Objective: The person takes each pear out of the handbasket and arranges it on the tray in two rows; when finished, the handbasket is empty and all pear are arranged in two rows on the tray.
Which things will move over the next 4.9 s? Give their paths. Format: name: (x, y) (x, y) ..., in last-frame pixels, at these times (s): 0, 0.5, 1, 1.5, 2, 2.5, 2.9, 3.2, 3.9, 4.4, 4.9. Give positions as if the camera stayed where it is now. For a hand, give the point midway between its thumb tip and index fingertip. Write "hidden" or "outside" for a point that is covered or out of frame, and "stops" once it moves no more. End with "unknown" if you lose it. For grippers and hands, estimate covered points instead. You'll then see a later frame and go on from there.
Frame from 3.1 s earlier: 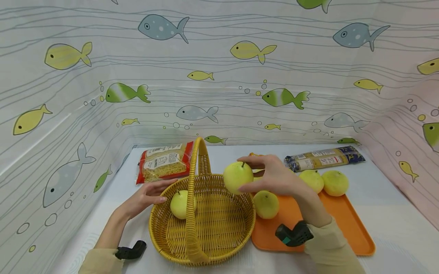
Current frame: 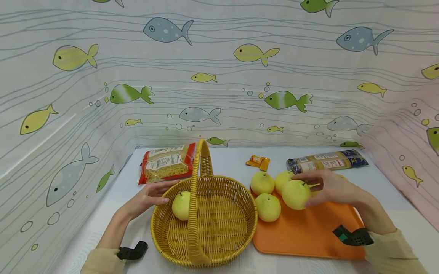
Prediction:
yellow pear: (296, 195) (295, 207) (295, 211) (297, 212) (295, 209) stops
right hand: (294, 192) (292, 204) (293, 210) (295, 209) (294, 207) (295, 206) (297, 206) (298, 203) (301, 188) (296, 180) (289, 176)

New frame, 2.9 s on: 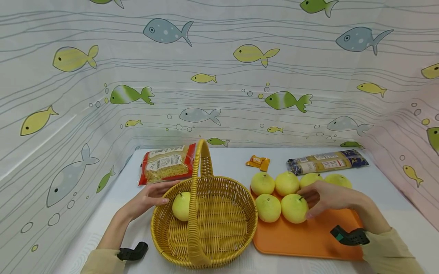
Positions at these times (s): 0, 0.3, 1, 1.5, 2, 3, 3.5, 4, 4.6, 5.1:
right hand: (297, 206) (298, 203) (301, 189) (296, 180) (289, 176) (273, 182) (245, 195) (211, 197) (185, 200) (177, 204)

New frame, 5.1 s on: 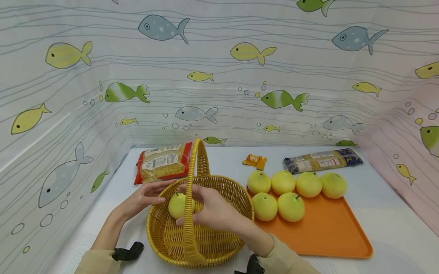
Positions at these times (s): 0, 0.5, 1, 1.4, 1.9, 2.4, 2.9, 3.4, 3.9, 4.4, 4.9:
yellow pear: (180, 206) (180, 206) (181, 205) (181, 206) (177, 211) (169, 222) (170, 222) (172, 234) (178, 242) stops
right hand: (173, 204) (171, 205) (175, 204) (177, 206) (176, 213) (174, 220) (172, 224) (170, 232) (171, 239) stops

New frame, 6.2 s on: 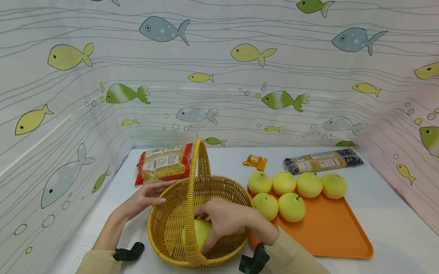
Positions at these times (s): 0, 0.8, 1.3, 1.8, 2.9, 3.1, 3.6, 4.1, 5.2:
yellow pear: (198, 236) (215, 207) (226, 195) (237, 187) (264, 177) (273, 177) (297, 178) (308, 181) (323, 203)
right hand: (192, 241) (207, 209) (219, 193) (232, 186) (261, 175) (269, 174) (293, 175) (305, 176) (320, 199)

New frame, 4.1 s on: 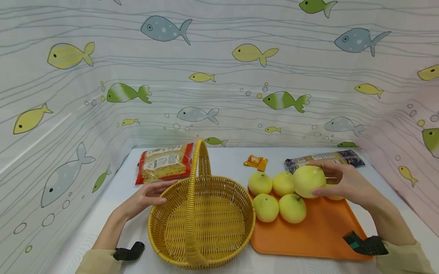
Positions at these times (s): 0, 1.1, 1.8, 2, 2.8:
yellow pear: (309, 182) (324, 204) (323, 214) (323, 215) (321, 210)
right hand: (306, 177) (321, 201) (319, 212) stops

